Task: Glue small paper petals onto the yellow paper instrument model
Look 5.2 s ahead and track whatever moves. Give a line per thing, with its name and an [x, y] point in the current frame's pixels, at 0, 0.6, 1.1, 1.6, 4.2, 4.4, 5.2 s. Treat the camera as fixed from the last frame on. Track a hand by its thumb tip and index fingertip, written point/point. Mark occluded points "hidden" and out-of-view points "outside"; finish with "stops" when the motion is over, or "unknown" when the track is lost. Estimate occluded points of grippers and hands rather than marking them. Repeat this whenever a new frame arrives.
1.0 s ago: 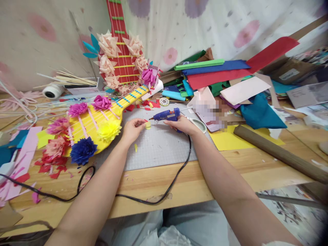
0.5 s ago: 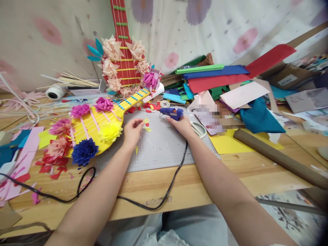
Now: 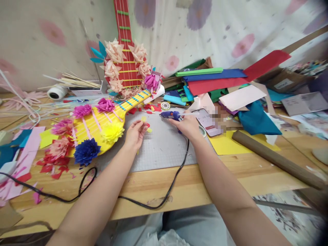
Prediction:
left hand: [142, 122]/[140, 121] [144, 123]/[143, 122] [142, 123]/[141, 124] [139, 123]/[141, 128] [146, 128]/[148, 131] [143, 126]/[145, 127] [148, 131]/[148, 130]
right hand: [170, 120]/[179, 119] [149, 124]/[152, 122] [143, 124]/[143, 124] [136, 118]/[139, 117] unknown

